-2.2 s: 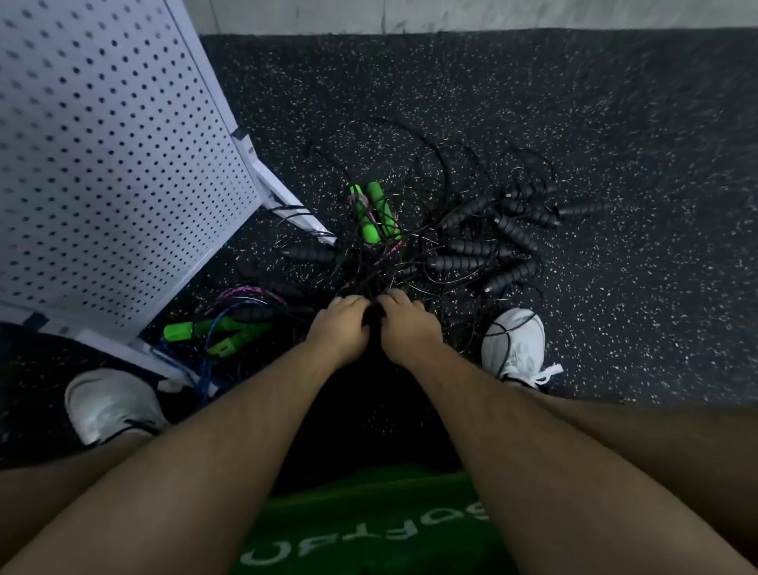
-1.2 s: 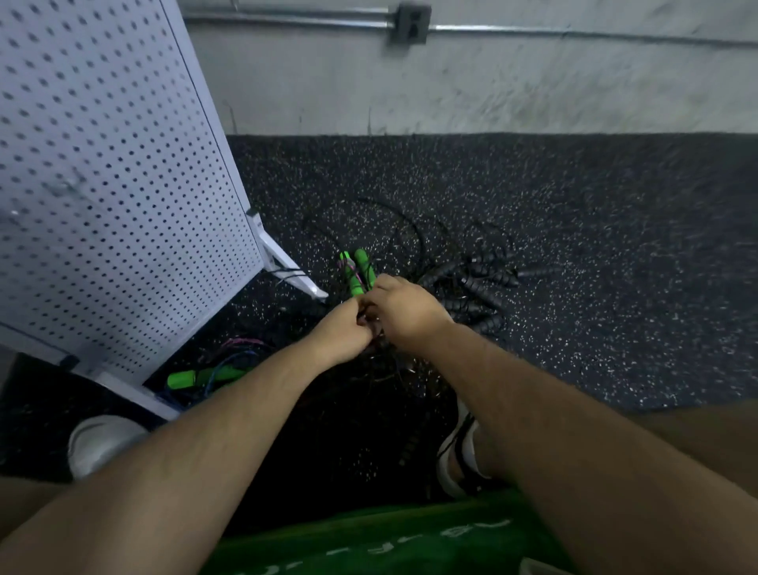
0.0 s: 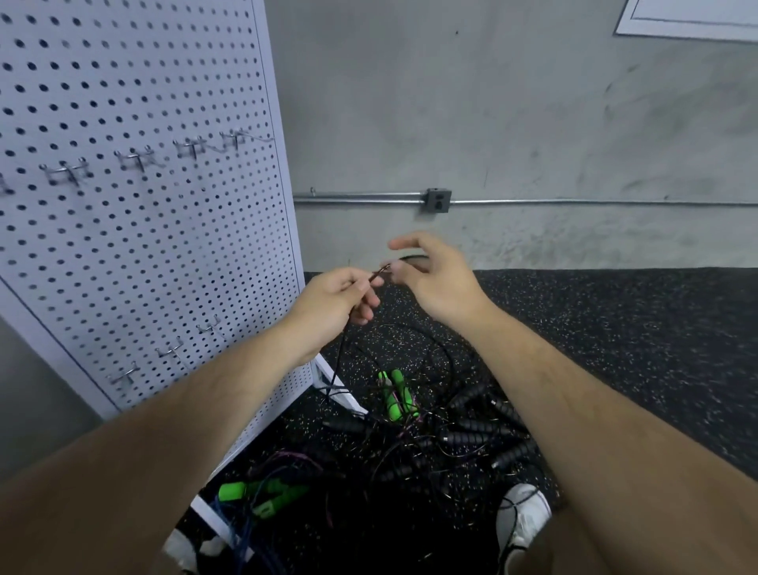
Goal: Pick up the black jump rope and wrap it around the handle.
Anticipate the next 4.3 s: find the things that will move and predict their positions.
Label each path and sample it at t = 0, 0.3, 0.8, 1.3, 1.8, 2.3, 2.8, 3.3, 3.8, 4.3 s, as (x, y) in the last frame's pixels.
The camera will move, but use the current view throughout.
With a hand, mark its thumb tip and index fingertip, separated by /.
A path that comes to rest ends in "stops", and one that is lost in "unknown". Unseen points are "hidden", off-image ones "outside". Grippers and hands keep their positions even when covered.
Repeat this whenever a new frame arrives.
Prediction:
black jump rope: (373, 280) (385, 255) (373, 287) (359, 318) (354, 294) (345, 300) (337, 303) (361, 295) (350, 291) (347, 288)
left hand: (362, 283)/(380, 285) (333, 266)/(353, 268) (378, 292)/(401, 314) (389, 295)/(399, 311) (351, 232)/(371, 259) (346, 236)/(358, 260) (306, 207)/(334, 236) (359, 287)/(367, 295) (337, 230)/(350, 233) (313, 224)/(327, 225)
right hand: (397, 266)/(392, 248) (421, 270)/(432, 289) (413, 224)/(406, 229) (424, 229)/(423, 225) (353, 280)/(354, 294) (346, 312)/(339, 301) (326, 322)/(334, 331) (371, 240)/(362, 255) (356, 323)/(340, 305) (345, 313)/(343, 315)

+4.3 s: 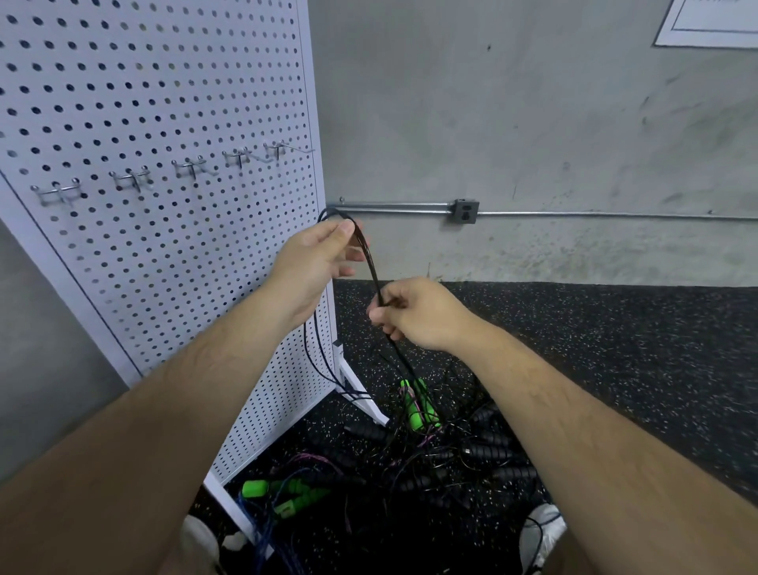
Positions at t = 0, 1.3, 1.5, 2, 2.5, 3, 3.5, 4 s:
black jump rope: (378, 294) (402, 309) (403, 301) (374, 312) (371, 325) (371, 357) (371, 347) (374, 345)
left hand: (348, 231)/(361, 232) (408, 292)/(405, 295) (394, 241)/(396, 246) (393, 287)/(402, 273) (358, 224)/(371, 226) (386, 322)/(395, 317) (381, 269)/(380, 280) (367, 294)/(376, 307)
right hand: (375, 318)/(372, 320) (402, 238)/(393, 250) (397, 301)/(386, 296) (381, 234)/(374, 233) (359, 310)/(363, 314) (379, 260)/(384, 271) (362, 319)/(372, 324) (366, 296)/(379, 308)

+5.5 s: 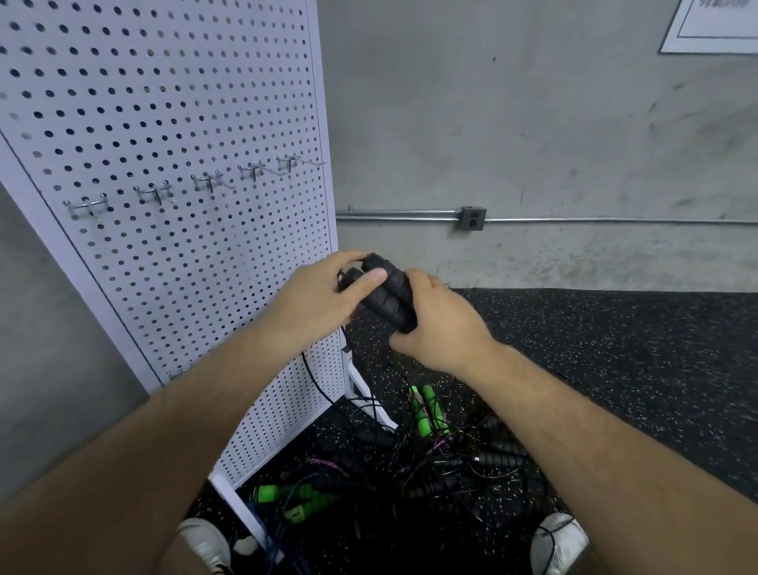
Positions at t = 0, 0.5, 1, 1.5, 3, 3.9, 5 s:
black jump rope: (381, 293) (381, 313) (382, 284) (385, 269) (359, 300) (374, 290) (391, 336)
left hand: (382, 268)/(375, 247) (372, 329)/(372, 285) (391, 307)/(375, 246) (395, 292)/(378, 226) (362, 330)/(351, 262) (381, 314)/(370, 263) (396, 353)/(395, 303)
right hand: (393, 337)/(402, 285) (392, 344)/(383, 287) (395, 302)/(397, 256) (289, 354)/(294, 330) (388, 296)/(397, 288) (389, 319)/(388, 342) (416, 289)/(419, 295)

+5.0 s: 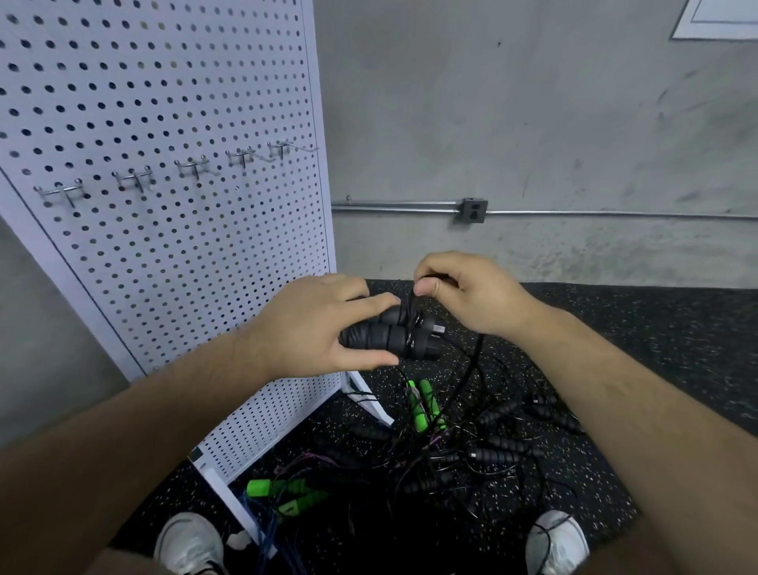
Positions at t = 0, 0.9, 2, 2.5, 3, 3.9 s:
black jump rope: (386, 333) (346, 279) (396, 305) (347, 277) (376, 326) (361, 272)
left hand: (391, 352)/(390, 299) (343, 304)/(335, 251) (389, 338)/(394, 266) (340, 303)/(337, 247) (366, 349)/(380, 294) (356, 308)/(353, 246)
right hand: (412, 285)/(416, 291) (369, 322)/(372, 347) (415, 308)/(408, 316) (370, 331)/(380, 353) (393, 284)/(398, 291) (380, 327)/(377, 355)

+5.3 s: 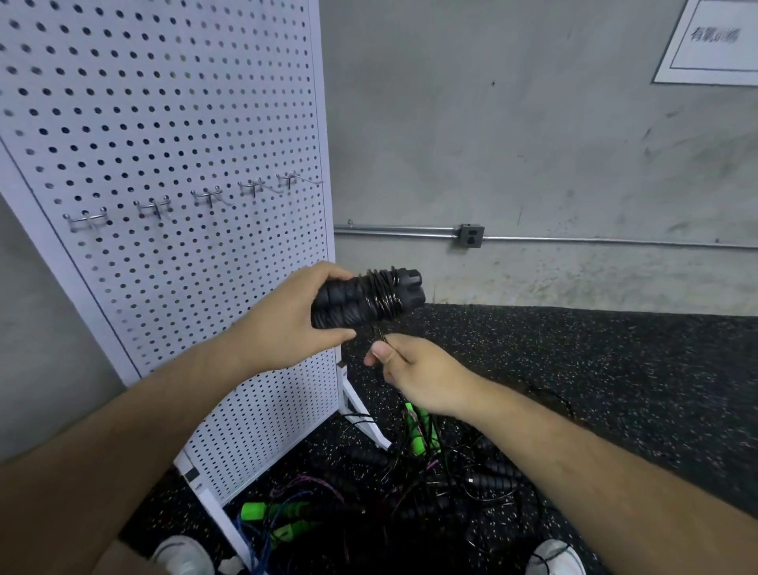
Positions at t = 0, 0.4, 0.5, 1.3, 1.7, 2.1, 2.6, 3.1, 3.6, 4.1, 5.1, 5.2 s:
black jump rope: (365, 298) (332, 309) (336, 323) (382, 324) (349, 312) (358, 334) (403, 367) (391, 318) (361, 291) (323, 308) (332, 304) (332, 303)
left hand: (355, 338)/(356, 285) (317, 334)/(330, 292) (321, 347)/(341, 309) (363, 359)/(367, 304) (330, 337)/(336, 294) (335, 358)/(348, 315) (370, 389)/(391, 339) (382, 358)/(370, 308) (362, 317)/(345, 272) (311, 310)/(309, 279) (325, 339)/(345, 301) (326, 341)/(343, 298)
right hand: (377, 345)/(374, 372) (350, 356)/(365, 381) (367, 331)/(381, 344) (381, 361)/(389, 386) (335, 386)/(357, 401) (350, 377)/(369, 384) (406, 312)/(408, 316) (387, 342)/(375, 353) (359, 336)/(362, 331) (340, 361)/(327, 321) (370, 331)/(367, 296) (372, 331)/(368, 302)

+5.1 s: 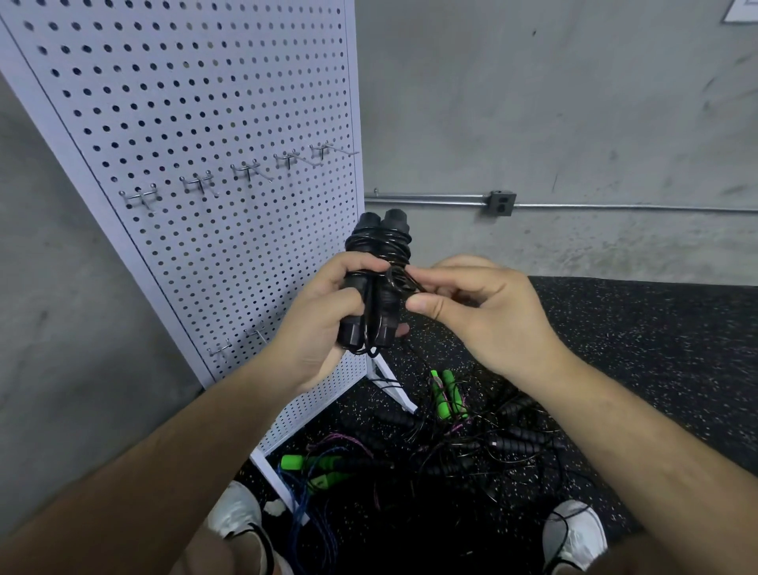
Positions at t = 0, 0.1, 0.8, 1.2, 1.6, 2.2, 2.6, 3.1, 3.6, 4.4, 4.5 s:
black jump rope: (375, 279) (375, 277) (380, 277) (367, 271) (378, 282) (386, 320) (394, 345) (391, 342) (414, 344) (359, 477) (349, 492)
left hand: (368, 311)/(387, 275) (369, 313)/(385, 272) (375, 310)/(392, 266) (373, 295)/(382, 252) (388, 307)/(392, 267) (402, 357)/(404, 295) (416, 375)/(409, 301) (392, 364)/(406, 300) (420, 394)/(395, 320) (358, 488)/(350, 463) (355, 499)/(342, 475)
right hand: (414, 305)/(410, 271) (415, 305)/(410, 277) (386, 317)/(387, 304) (391, 303)/(383, 285) (392, 306)/(383, 305) (377, 312)/(377, 294) (392, 317)/(391, 316) (418, 338)/(405, 331) (406, 360)/(439, 325) (349, 516)/(370, 480) (341, 527)/(361, 493)

